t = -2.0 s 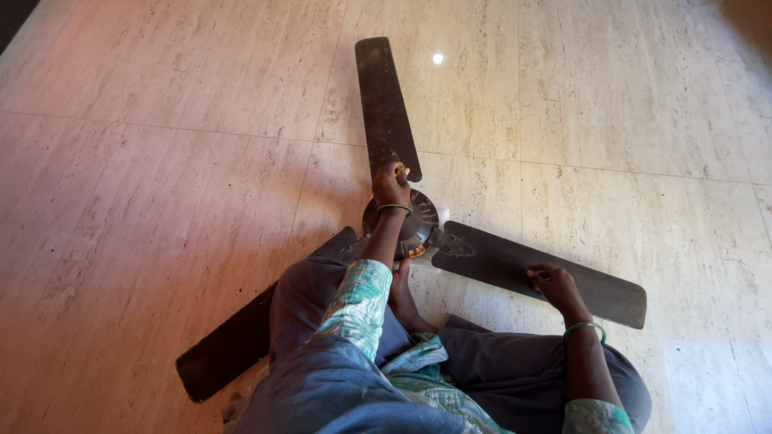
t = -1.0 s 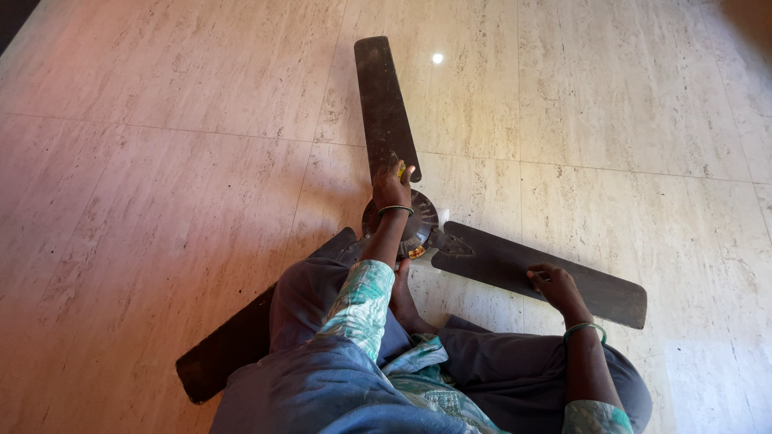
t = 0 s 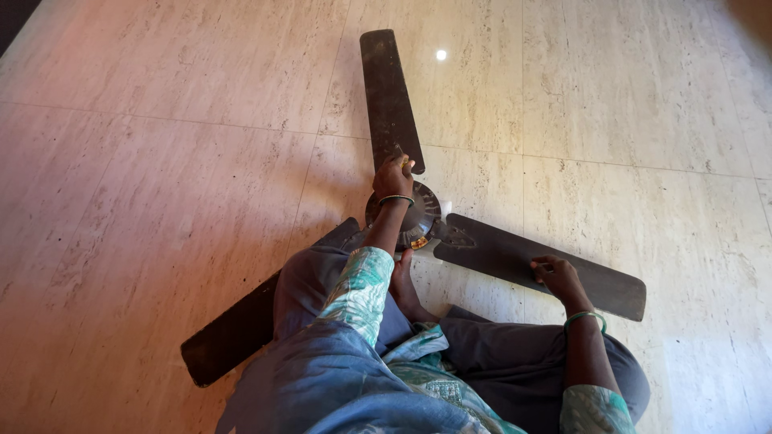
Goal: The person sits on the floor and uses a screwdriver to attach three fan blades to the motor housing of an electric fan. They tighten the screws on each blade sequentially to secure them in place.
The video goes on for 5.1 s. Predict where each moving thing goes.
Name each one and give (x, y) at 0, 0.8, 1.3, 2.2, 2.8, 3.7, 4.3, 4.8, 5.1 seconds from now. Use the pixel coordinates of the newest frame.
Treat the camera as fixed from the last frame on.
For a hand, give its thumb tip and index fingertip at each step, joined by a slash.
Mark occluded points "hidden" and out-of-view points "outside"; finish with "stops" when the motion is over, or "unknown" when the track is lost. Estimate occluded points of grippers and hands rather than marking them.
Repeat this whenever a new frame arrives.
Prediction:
yellow-handled screwdriver: (405, 164) (388, 216) (427, 263) (486, 289) (458, 275) (456, 277) (453, 274) (509, 256) (556, 262)
left hand: (409, 161)/(405, 158) (369, 226)/(370, 219) (415, 266)/(413, 256) (387, 236)/(384, 227) (371, 251)/(356, 227) (375, 241)/(360, 219) (367, 242)/(359, 227) (370, 236)/(361, 225) (369, 234)/(360, 224)
right hand: (533, 266)/(535, 261) (519, 265)/(520, 258) (452, 284)/(448, 275) (486, 276)/(478, 274) (457, 284)/(462, 270) (456, 285)/(461, 271) (450, 286)/(457, 269) (511, 265)/(521, 250) (555, 257)/(574, 242)

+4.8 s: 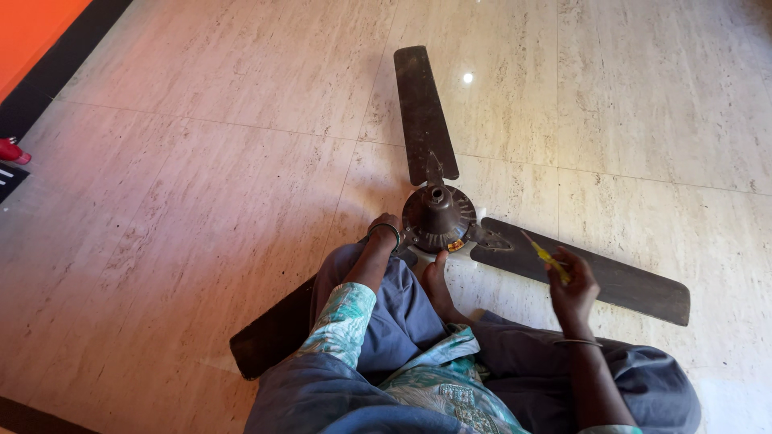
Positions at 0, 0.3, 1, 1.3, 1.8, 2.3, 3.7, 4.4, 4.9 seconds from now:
yellow-handled screwdriver: (545, 257) (593, 264) (593, 258) (595, 258) (594, 258) (593, 259) (592, 258) (590, 261) (586, 253)
left hand: (402, 237)/(393, 227) (401, 235)/(392, 226) (402, 225)/(392, 224) (404, 227)/(392, 223) (404, 227)/(393, 222) (402, 226)/(386, 201) (405, 230)/(391, 214) (402, 229)/(393, 226) (403, 229)/(394, 227)
right hand: (548, 265)/(558, 251) (593, 259)/(612, 244) (599, 250)/(616, 240) (603, 250)/(619, 242) (602, 250)/(616, 242) (599, 251)/(613, 243) (597, 250)/(612, 242) (594, 252)/(607, 243) (593, 247)/(606, 239)

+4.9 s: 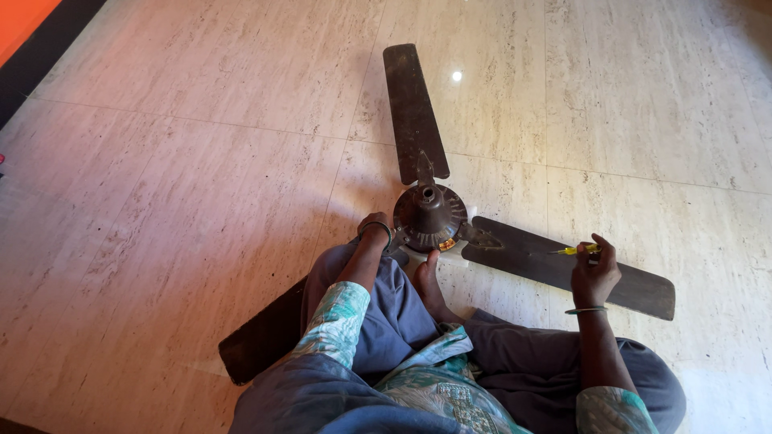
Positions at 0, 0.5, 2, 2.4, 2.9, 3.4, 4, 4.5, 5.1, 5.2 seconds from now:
yellow-handled screwdriver: (573, 251) (521, 250) (523, 254) (484, 240) (475, 227) (475, 223) hidden hidden hidden hidden
left hand: (393, 229)/(384, 227) (394, 230)/(385, 227) (394, 231)/(384, 219) (402, 243)/(402, 202) (406, 248)/(402, 203) stops
right hand: (579, 245)/(592, 236) (533, 248)/(537, 237) (524, 251)/(537, 236) (488, 238)/(497, 231) (473, 225)/(483, 219) (470, 225)/(479, 220) (468, 228)/(468, 226) stops

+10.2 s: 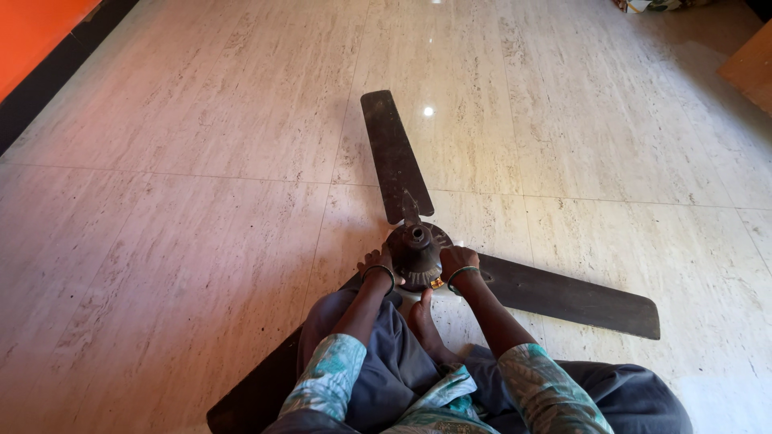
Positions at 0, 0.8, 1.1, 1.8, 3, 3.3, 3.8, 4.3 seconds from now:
left hand: (401, 283)/(383, 248) (448, 279)/(446, 252) (446, 277)/(449, 251) (447, 280)/(451, 269) (440, 267)/(441, 261) (441, 269)/(441, 262) stops
right hand: (447, 274)/(450, 265) (442, 269)/(446, 235) (451, 283)/(471, 242) (510, 291)/(517, 280) (478, 299)/(494, 277) (480, 299)/(494, 278) (480, 298)/(494, 277) (444, 265)/(441, 256)

